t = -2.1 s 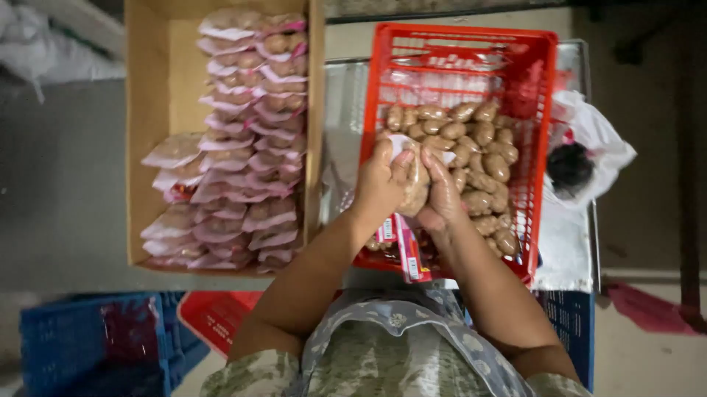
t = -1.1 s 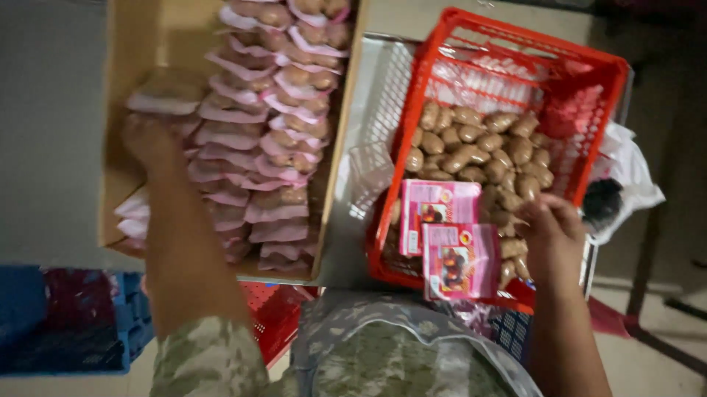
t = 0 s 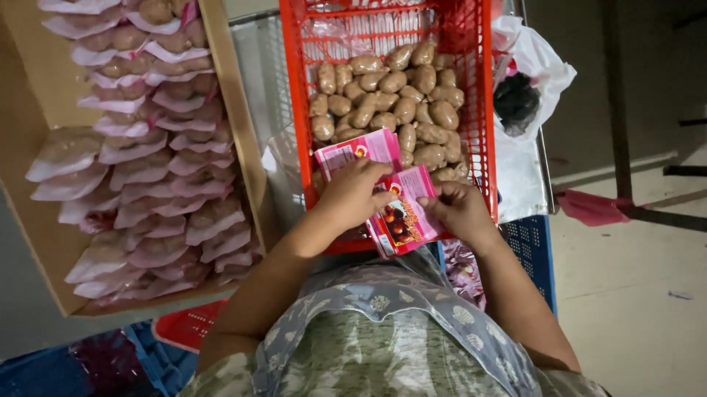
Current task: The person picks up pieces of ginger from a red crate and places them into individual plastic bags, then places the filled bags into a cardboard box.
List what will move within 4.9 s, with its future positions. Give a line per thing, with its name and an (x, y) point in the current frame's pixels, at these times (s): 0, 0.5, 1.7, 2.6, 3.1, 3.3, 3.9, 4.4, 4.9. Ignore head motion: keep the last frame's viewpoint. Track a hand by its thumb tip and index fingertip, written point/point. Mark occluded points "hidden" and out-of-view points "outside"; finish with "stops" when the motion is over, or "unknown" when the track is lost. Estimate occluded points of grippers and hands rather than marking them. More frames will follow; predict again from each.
pink and white plastic bag: (405, 212) (391, 207) (382, 193) (437, 161) (411, 179) (414, 172) (455, 170) (435, 172) (464, 133)
pink and white plastic bag: hidden hidden hidden (372, 168) (370, 201) (376, 194) (350, 175) (338, 194) (338, 194)
left hand: (393, 198)/(390, 172) (374, 182)/(370, 177) (345, 171)/(341, 163) (411, 184)/(391, 145) (395, 174)/(392, 169) (371, 172)/(374, 173) (403, 185)/(390, 158) (420, 182)/(421, 177) (441, 152)/(447, 131)
right hand: (414, 201)/(419, 204) (391, 194)/(400, 196) (402, 177)/(405, 166) (426, 163)/(437, 165) (404, 178)/(417, 178) (438, 165)/(446, 164) (457, 160)/(464, 138) (437, 165)/(432, 149) (471, 153)/(464, 140)

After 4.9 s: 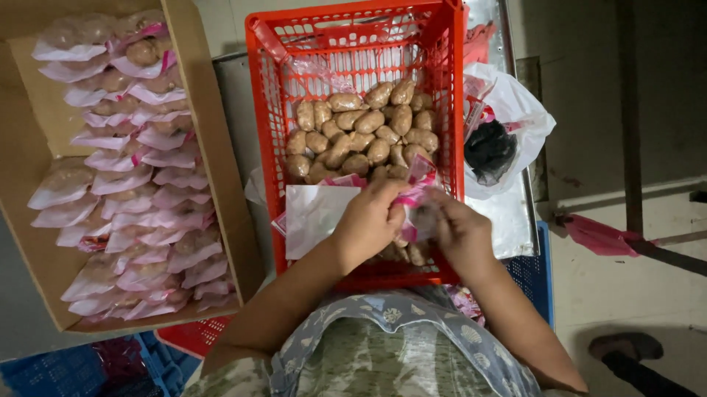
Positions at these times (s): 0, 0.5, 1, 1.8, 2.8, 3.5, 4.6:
pink and white plastic bag: (415, 201) (446, 200) (442, 204) (436, 228) (408, 173) (380, 198) (358, 188)
handful of ginger pieces: hidden (330, 148) (329, 145) (327, 136) (393, 217) (355, 226) (357, 194)
left hand: (402, 208)/(408, 188) (349, 158)/(337, 148) (328, 130)/(324, 137) (333, 149)/(325, 107) (378, 252)/(399, 176) (379, 202)/(376, 193) (351, 191)/(368, 181)
right hand: (433, 210)/(426, 197) (481, 188)/(473, 176) (477, 192)/(471, 180) (463, 216)/(457, 214) (421, 175)/(429, 150) (378, 189)/(379, 197) (331, 225)/(329, 214)

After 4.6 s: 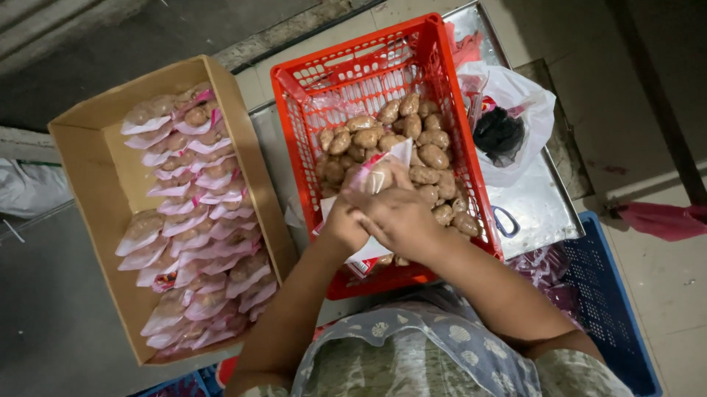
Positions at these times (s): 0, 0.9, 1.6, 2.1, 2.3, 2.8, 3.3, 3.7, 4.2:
pink and white plastic bag: (378, 176) (367, 180) (381, 194) (381, 193) (380, 195) (378, 186) (375, 174) (374, 172) (365, 172)
left hand: (372, 182)/(387, 171) (367, 188)/(351, 168) (357, 220)/(370, 192) (356, 225)/(365, 219) (352, 216)/(363, 209) (355, 201)/(351, 204) (354, 196)/(352, 202) (346, 196)/(348, 202) (353, 198)/(306, 161)
right hand: (359, 211)/(355, 202) (375, 216)/(384, 170) (385, 218)/(374, 190) (393, 204)/(378, 188) (388, 203)/(373, 189) (395, 197)/(382, 189) (396, 192)/(381, 178) (396, 190)/(381, 173) (375, 204)/(361, 158)

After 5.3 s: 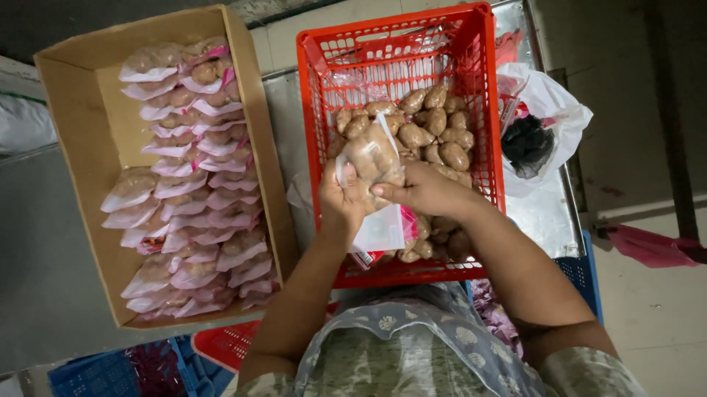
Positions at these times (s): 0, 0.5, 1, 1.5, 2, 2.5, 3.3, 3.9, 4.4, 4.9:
pink and white plastic bag: (370, 163) (404, 164) (431, 142) (423, 136) (418, 152) (417, 149) (420, 157) (432, 154) (428, 160) (437, 190)
handful of ginger pieces: (371, 164) (405, 166) (434, 143) (427, 136) (420, 154) (419, 150) (423, 157) (435, 155) (432, 162) (440, 197)
left hand: (343, 157)/(349, 153) (393, 151)/(380, 165) (415, 155)/(404, 131) (408, 154)/(407, 145) (410, 172)/(395, 163) (407, 168)/(391, 149) (396, 176)/(394, 166) (431, 181)/(403, 166) (399, 178)/(391, 183) (407, 186)/(402, 188)
right hand: (376, 191)/(374, 185) (417, 163)/(401, 136) (424, 131)/(424, 125) (408, 164)/(407, 131) (422, 196)/(405, 135) (414, 172)/(409, 174) (428, 193)/(422, 150) (419, 186)/(424, 160) (422, 197)/(425, 174) (459, 178)/(421, 159)

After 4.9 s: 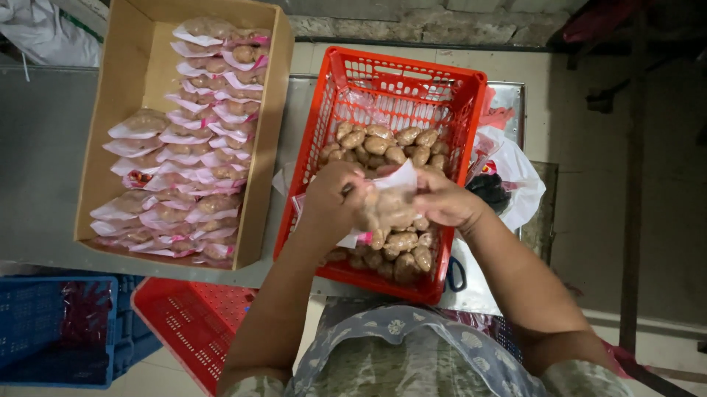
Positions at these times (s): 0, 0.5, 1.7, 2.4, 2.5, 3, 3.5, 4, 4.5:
pink and white plastic bag: (389, 198) (391, 189) (397, 169) (390, 185) (390, 185) (383, 184) (295, 178) (107, 109) (151, 115)
handful of ginger pieces: (389, 205) (390, 196) (395, 174) (392, 188) (392, 190) (386, 188) (298, 183) (116, 110) (155, 111)
left hand: (365, 186)/(361, 188) (365, 176)/(364, 175) (378, 155)/(374, 156) (378, 172)/(374, 176) (372, 164)/(372, 168) (382, 173)/(370, 177) (292, 162)/(290, 152) (75, 100)/(80, 103) (141, 133)/(142, 124)
right hand: (407, 193)/(385, 171) (408, 158)/(400, 169) (410, 157)/(391, 156) (398, 173)/(387, 165) (398, 178)/(392, 168) (385, 178)/(383, 175) (370, 164)/(355, 165) (442, 191)/(442, 191) (411, 198)/(415, 194)

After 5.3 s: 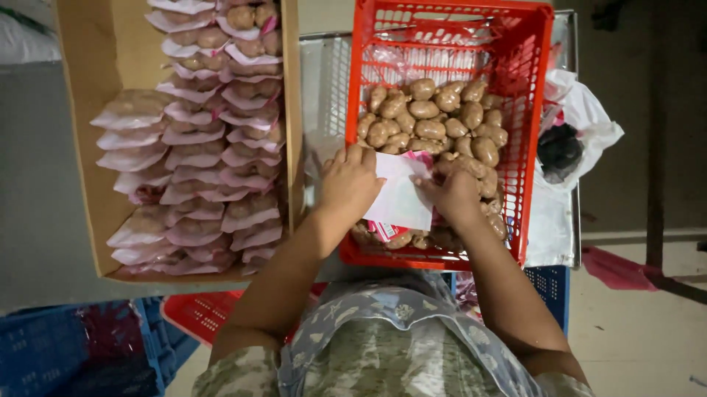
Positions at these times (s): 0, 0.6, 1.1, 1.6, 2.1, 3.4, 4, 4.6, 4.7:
pink and white plastic bag: (400, 192) (427, 183) (437, 190) (463, 188) (492, 190) (500, 184) (507, 182) (548, 175) (547, 167)
handful of ginger pieces: hidden hidden hidden hidden hidden (429, 100) (429, 100) (410, 106) (417, 103)
left hand: (383, 183)/(371, 149) (397, 174)/(395, 168) (410, 173)/(425, 180) (429, 188)/(437, 191) (482, 207)/(475, 179) (490, 184)/(482, 171) (435, 117)/(433, 93) (400, 101)/(400, 92) (411, 98)/(412, 85)
right hand: (416, 180)/(428, 174) (465, 174)/(476, 158) (436, 196)/(435, 189) (455, 186)/(457, 171) (474, 177)/(483, 181) (483, 181)/(489, 154) (496, 167)/(494, 154) (534, 148)/(537, 139) (533, 140)/(535, 131)

